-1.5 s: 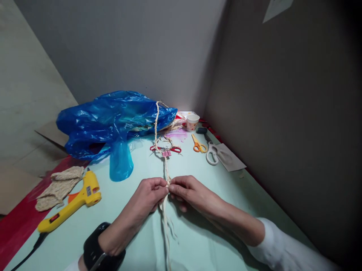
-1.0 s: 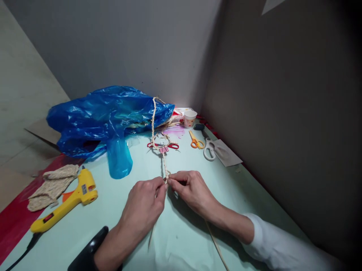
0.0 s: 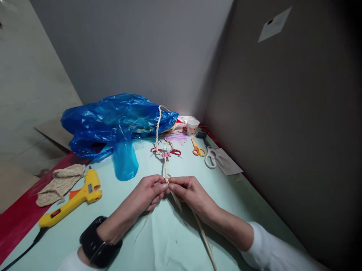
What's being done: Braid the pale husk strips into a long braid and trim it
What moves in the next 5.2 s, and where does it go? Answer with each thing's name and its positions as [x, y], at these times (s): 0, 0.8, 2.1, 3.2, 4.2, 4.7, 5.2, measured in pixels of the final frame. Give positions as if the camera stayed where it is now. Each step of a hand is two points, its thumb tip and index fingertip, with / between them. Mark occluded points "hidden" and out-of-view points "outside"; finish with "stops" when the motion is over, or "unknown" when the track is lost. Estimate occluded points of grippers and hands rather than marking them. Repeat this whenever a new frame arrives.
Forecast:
pale husk braid: [166, 170] [165, 173] [162, 172] [163, 155] [167, 143] stops
pink binder clip: [166, 155] [166, 155] [166, 155] [177, 141] [182, 135] [174, 142] [172, 141]
left hand: [172, 184]/[168, 189] [166, 190]/[166, 200] [165, 190]/[158, 200] [152, 165]/[149, 171] [154, 151]/[152, 155] [163, 154]/[160, 158] [162, 153]/[160, 157]
right hand: [168, 184]/[164, 195] [173, 191]/[176, 199] [163, 150]/[164, 147] [175, 137]/[178, 138] [183, 134]/[187, 132] [173, 138]/[181, 135] [172, 138]/[183, 136]

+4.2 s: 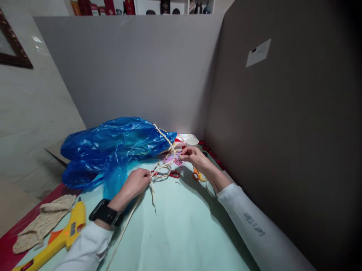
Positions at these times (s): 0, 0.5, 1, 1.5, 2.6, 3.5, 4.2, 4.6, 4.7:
pale husk braid: [163, 169] [163, 170] [161, 170] [161, 170] [159, 178] [160, 179] [162, 184] stops
pink binder clip: [178, 160] [168, 169] [166, 169] [165, 170] [161, 177] [160, 178] [162, 184] stops
left hand: [149, 178]/[147, 183] [158, 182]/[154, 187] [157, 181]/[154, 186] [157, 183]/[155, 187] [159, 191]/[158, 196] [161, 190]/[160, 195] [165, 197]/[163, 202] stops
right hand: [179, 158]/[183, 156] [168, 163]/[177, 160] [166, 165]/[178, 161] [165, 165]/[176, 162] [161, 172]/[163, 172] [163, 172]/[159, 175] [172, 180]/[168, 178] [159, 195]/[162, 204] [161, 195]/[163, 204]

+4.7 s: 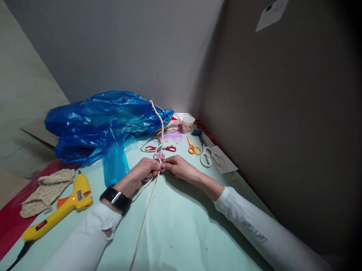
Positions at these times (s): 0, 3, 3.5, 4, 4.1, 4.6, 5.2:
pale husk braid: [161, 158] [158, 153] [158, 154] [158, 154] [158, 154] [158, 151] [161, 154]
pale husk strip: hidden [122, 131] [117, 131] [122, 119] [122, 116] [184, 160] [183, 187]
right hand: [161, 165]/[163, 173] [132, 133]/[131, 128] [126, 130]/[126, 130] [129, 115]/[129, 114] [132, 110]/[133, 111] [184, 136]/[187, 141] [169, 160]/[178, 163]

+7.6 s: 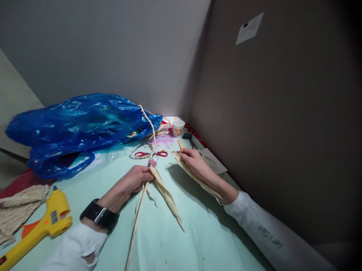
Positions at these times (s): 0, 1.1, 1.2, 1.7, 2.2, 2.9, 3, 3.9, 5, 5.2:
pale husk strip: [166, 196] [171, 186] [172, 186] [184, 174] [175, 182] [160, 172] [161, 172] [173, 185] [173, 193] [177, 187]
wide pale husk piece: hidden hidden hidden hidden hidden [194, 170] [204, 157] [208, 163] stops
left hand: [159, 178]/[156, 179] [159, 177]/[152, 178] [159, 177]/[152, 178] [160, 174]/[152, 179] [170, 166]/[163, 169] [161, 164]/[154, 166] [160, 162]/[153, 165] [169, 164]/[163, 169] [170, 168]/[166, 173] [163, 167]/[161, 171]
right hand: [179, 157]/[180, 160] [166, 173]/[172, 176] [166, 172]/[172, 175] [174, 159]/[177, 165] [170, 164]/[179, 167] [183, 155]/[185, 156] [196, 147]/[194, 147] [167, 168]/[172, 171] [166, 167]/[170, 170] [170, 163]/[175, 167]

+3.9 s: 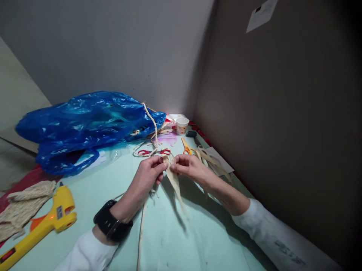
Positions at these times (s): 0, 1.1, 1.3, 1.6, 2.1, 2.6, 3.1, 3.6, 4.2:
pale husk strip: [175, 184] [175, 193] [180, 187] [168, 159] [150, 173] [176, 196] [176, 201] [198, 197] [196, 207]
pale husk strip: hidden hidden hidden [213, 147] [203, 149] [218, 159] stops
left hand: [171, 163]/[166, 168] [173, 167]/[168, 172] [166, 165]/[163, 169] [153, 157]/[150, 158] [151, 151]/[143, 149] [175, 165]/[164, 162] [177, 172]/[171, 166] [148, 167]/[145, 173] [146, 177]/[147, 181]
right hand: [170, 167]/[175, 170] [168, 166]/[173, 169] [173, 162]/[177, 166] [222, 125]/[215, 136] [201, 155]/[199, 157] [174, 160]/[166, 159] [174, 161]/[175, 168] [172, 160]/[176, 167] [158, 177]/[159, 181]

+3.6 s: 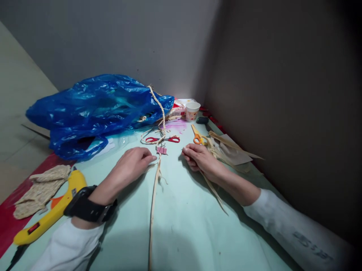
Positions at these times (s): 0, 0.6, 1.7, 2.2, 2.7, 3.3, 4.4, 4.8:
pale husk strip: [210, 187] [208, 196] [194, 194] [199, 178] [200, 181] [195, 182] [170, 166] [179, 175]
left hand: [155, 154]/[152, 160] [154, 164]/[155, 168] [162, 158]/[157, 163] [162, 158]/[155, 163] [165, 159]/[163, 162] stops
right hand: [181, 147]/[186, 154] [166, 164]/[168, 168] [168, 162]/[168, 171] [175, 159]/[174, 163] [169, 157]/[176, 165] [171, 156]/[172, 161] [167, 156]/[162, 155] [166, 161]/[165, 156]

